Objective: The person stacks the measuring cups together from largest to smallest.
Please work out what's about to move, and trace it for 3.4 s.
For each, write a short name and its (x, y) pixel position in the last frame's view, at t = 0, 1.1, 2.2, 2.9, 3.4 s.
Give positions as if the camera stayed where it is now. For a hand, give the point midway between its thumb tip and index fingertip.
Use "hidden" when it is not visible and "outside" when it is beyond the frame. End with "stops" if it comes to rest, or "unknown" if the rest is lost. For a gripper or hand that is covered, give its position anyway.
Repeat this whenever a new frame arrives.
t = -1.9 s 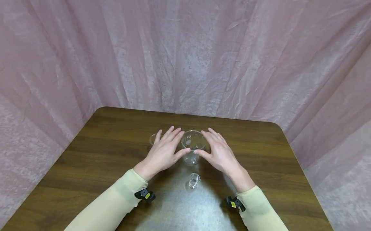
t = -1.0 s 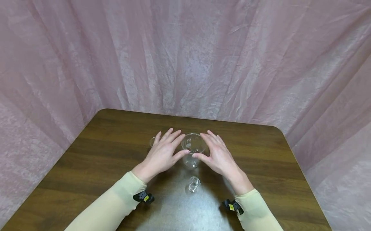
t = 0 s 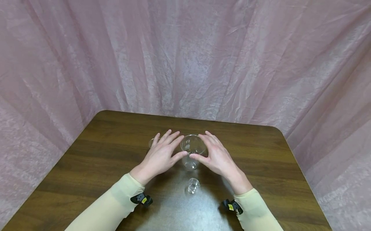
left hand: (184, 144) (176, 140) (165, 140) (162, 143) (161, 143)

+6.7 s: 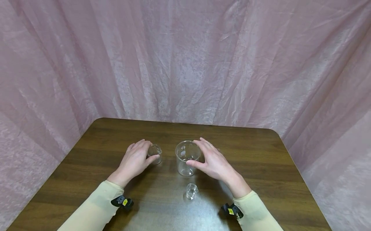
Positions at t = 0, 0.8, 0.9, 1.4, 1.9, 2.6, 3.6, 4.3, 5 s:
medium clear glass beaker: (154, 154) (155, 152) (155, 151) (155, 148) (156, 146) (159, 144) (166, 141) (172, 141) (177, 141)
left hand: (153, 150) (155, 148) (155, 147) (155, 144) (156, 143) (158, 141) (166, 140) (172, 139) (177, 139)

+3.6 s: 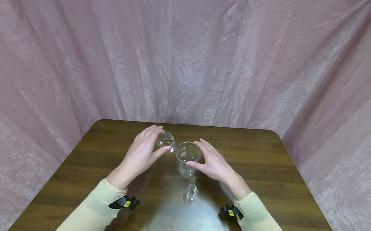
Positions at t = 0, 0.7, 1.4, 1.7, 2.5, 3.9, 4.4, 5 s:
medium clear glass beaker: (166, 142) (172, 142) (177, 142) (179, 142) (182, 144) (186, 151) stops
left hand: (166, 141) (172, 140) (177, 140) (178, 140) (181, 141) (187, 148) stops

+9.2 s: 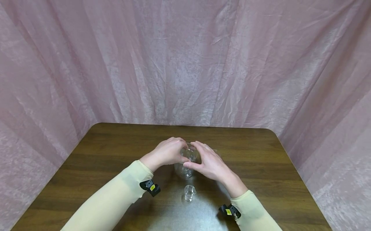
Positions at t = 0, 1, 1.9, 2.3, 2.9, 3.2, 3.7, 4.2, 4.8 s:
left hand: (187, 156) (187, 157) (186, 157) (186, 157) (186, 156) (185, 154) (183, 151) (182, 149) (180, 149)

